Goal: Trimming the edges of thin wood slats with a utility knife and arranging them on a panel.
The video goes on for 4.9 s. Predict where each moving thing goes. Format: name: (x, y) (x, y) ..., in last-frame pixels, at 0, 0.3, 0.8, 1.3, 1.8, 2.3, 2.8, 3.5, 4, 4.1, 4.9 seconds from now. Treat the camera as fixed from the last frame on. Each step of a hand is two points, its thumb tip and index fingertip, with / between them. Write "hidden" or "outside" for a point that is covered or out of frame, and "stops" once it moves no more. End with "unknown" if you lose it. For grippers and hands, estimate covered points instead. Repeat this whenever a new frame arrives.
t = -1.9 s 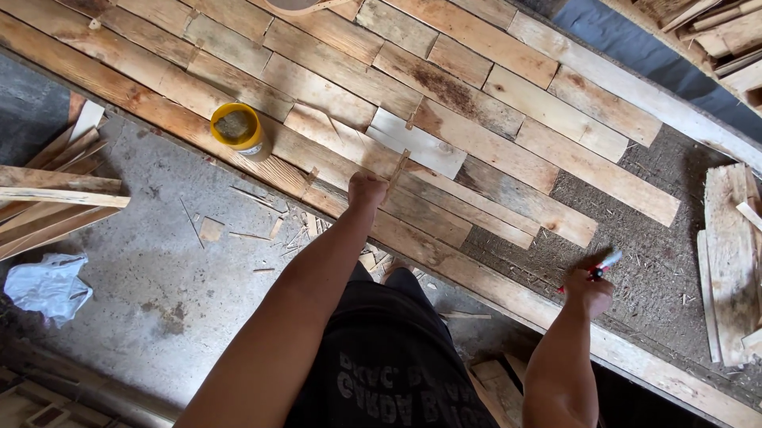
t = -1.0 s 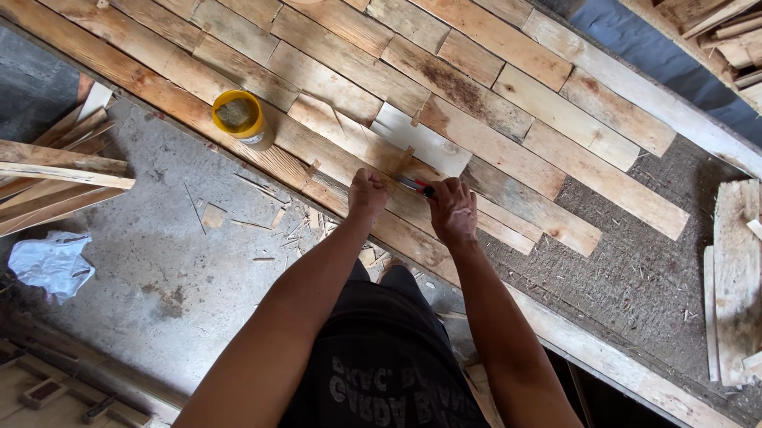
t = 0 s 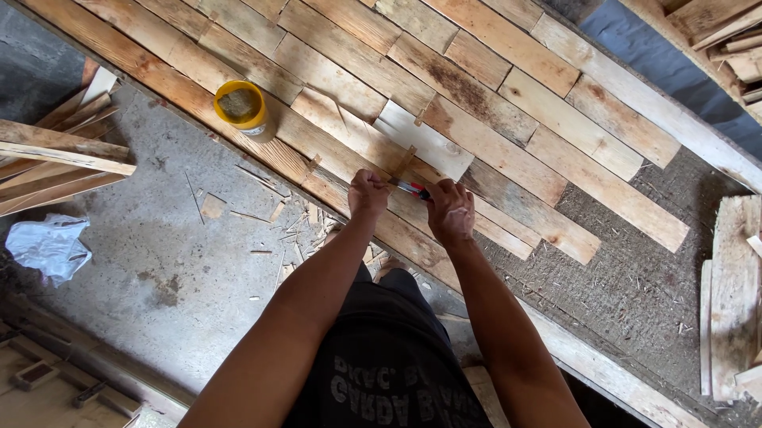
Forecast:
red utility knife: (421, 193) (426, 197) (578, 254) (601, 299) (584, 304) stops
piece of brown paper tape: (389, 181) (389, 182) (348, 188) (346, 205) (367, 239) (353, 244) (343, 231) (355, 207) (355, 208) (355, 208) (356, 201)
left hand: (390, 188)/(377, 180) (390, 186)/(377, 180) (355, 186)/(338, 183) (359, 205)/(343, 198) (379, 248)/(369, 229) (356, 257)/(352, 236) (353, 236)/(343, 216) (320, 212)/(318, 193) (334, 228)/(342, 207) (334, 229)/(343, 208) (335, 229)/(351, 206)
right hand: (428, 201)/(426, 187) (432, 204)/(432, 189) (567, 254)/(572, 261) (592, 292)/(615, 314) (442, 249)/(449, 231) (358, 252)/(369, 229) (342, 234)/(350, 223) (367, 199)/(374, 193) (367, 200)/(368, 188) (363, 199)/(367, 185) (363, 196)/(370, 182)

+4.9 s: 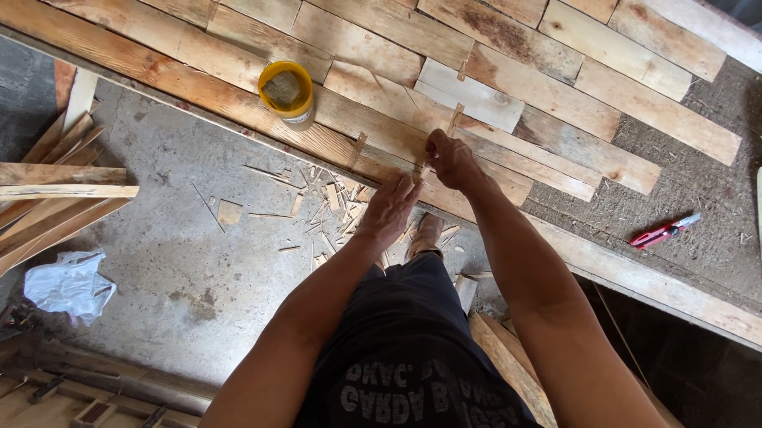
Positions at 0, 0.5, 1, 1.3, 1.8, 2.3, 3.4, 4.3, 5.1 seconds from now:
right hand: (425, 164)/(432, 148) (426, 165)/(430, 148) (435, 161)/(434, 153) (435, 163)/(434, 157) (435, 160)/(431, 150) (423, 169)/(429, 150) (421, 173)/(443, 133) (423, 173)/(447, 154) (426, 211)/(447, 171)

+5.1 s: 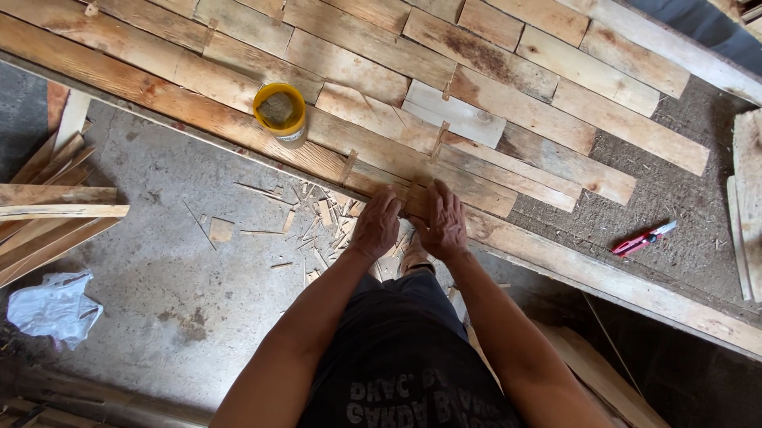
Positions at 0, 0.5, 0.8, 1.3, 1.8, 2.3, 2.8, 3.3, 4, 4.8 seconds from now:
yellow cup with sponge: (281, 113) (281, 113) (281, 113) (281, 113) (281, 113) (281, 105) (288, 114) (321, 118) (323, 115) (269, 78)
left hand: (397, 218)/(398, 201) (417, 203)/(415, 170) (408, 209)/(408, 178) (407, 221)/(408, 187) (366, 226)/(355, 199) (313, 126)/(247, 98) (316, 131)/(277, 114) (344, 138)/(313, 117) (344, 148)/(305, 112) (350, 230)/(327, 205)
right hand: (413, 222)/(431, 184) (403, 237)/(424, 198) (402, 236)/(423, 196) (402, 234)/(420, 194) (403, 239)/(418, 197) (407, 242)/(422, 197) (406, 243)/(422, 199) (406, 243)/(420, 198) (408, 243)/(419, 197) (391, 234)/(401, 185)

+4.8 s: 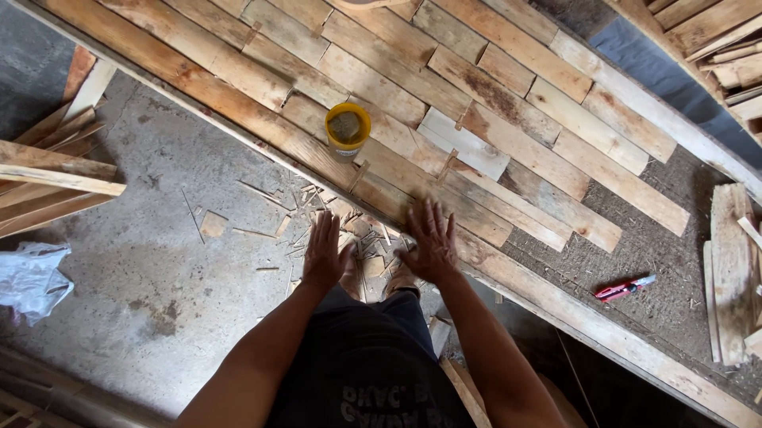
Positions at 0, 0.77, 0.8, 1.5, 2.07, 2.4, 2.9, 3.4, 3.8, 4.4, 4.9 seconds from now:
red utility knife: (624, 289) (624, 289) (624, 289) (624, 289) (624, 289) (624, 289) (624, 289) (626, 286) (606, 287) (693, 372) outside
left hand: (353, 244)/(335, 217) (327, 284)/(314, 291) (327, 284)/(314, 291) (455, 248)/(437, 251) (525, 228)/(530, 190) (522, 228)/(528, 191) (524, 225)/(527, 190) (521, 230)/(532, 198) (528, 233)/(533, 199) (555, 240)/(558, 196) (713, 324)/(710, 312)
right hand: (393, 253)/(409, 208) (440, 334)/(436, 332) (438, 336)/(434, 334) (465, 307)/(470, 287) (477, 334)/(483, 320) (475, 331)/(482, 319) (555, 309)/(558, 299) (601, 279)/(646, 288) (590, 278)/(605, 286) (685, 353)/(684, 353) outside

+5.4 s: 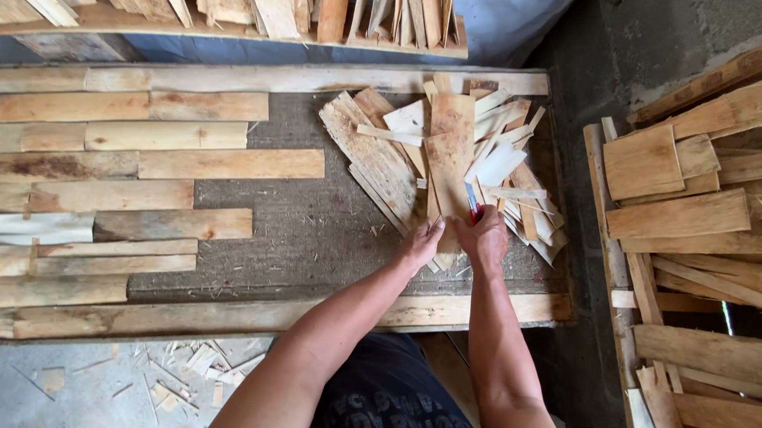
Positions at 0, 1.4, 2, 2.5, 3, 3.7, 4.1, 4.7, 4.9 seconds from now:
red utility knife: (474, 209) (409, 237) (392, 221) (397, 215) (370, 208) (416, 223) (401, 221) (353, 217) (362, 222)
long wood slat with jagged end: (451, 166) (290, 191) (299, 192) (293, 191) (296, 193) (293, 188) (282, 178) (282, 235) (296, 230)
short wood slat: (451, 178) (357, 189) (329, 192) (331, 184) (286, 178) (320, 200) (294, 209) stops
left hand: (442, 218)/(438, 217) (297, 248)/(295, 244) (300, 246)/(296, 243) (295, 251)/(289, 244) (298, 253)/(292, 248) (294, 246)/(292, 242) (272, 248)/(272, 243) (222, 212)/(235, 216) (228, 186)/(240, 192)
right hand: (451, 219)/(478, 214) (383, 230)/(386, 233) (368, 220)/(372, 219) (375, 212)/(380, 211) (345, 205)/(347, 200) (397, 223)/(399, 218) (391, 221)/(397, 216) (347, 218)/(341, 200) (352, 228)/(352, 223)

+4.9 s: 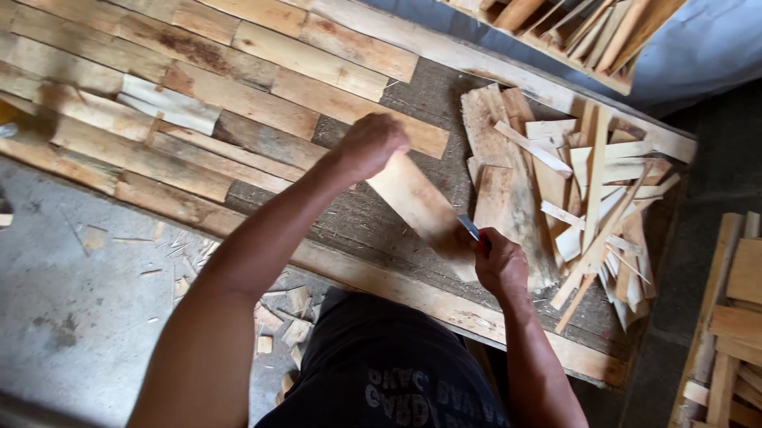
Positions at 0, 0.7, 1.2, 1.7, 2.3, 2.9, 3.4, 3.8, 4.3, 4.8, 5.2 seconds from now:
red utility knife: (479, 237) (442, 241) (484, 239) (503, 245) (444, 182) stops
long wood slat with jagged end: (419, 208) (422, 185) stops
short wood slat: (492, 204) (492, 204) (506, 215) (499, 218) (429, 129) (431, 121) stops
left hand: (396, 137)/(402, 148) (396, 208)/(399, 196) (396, 207)/(397, 199) (401, 200)/(402, 194) (415, 161)/(409, 153) (413, 159)/(408, 155) stops
right hand: (478, 240)/(478, 235) (428, 228)/(432, 233) (471, 243)/(499, 233) (494, 250)/(500, 250) (435, 183)/(439, 176) stops

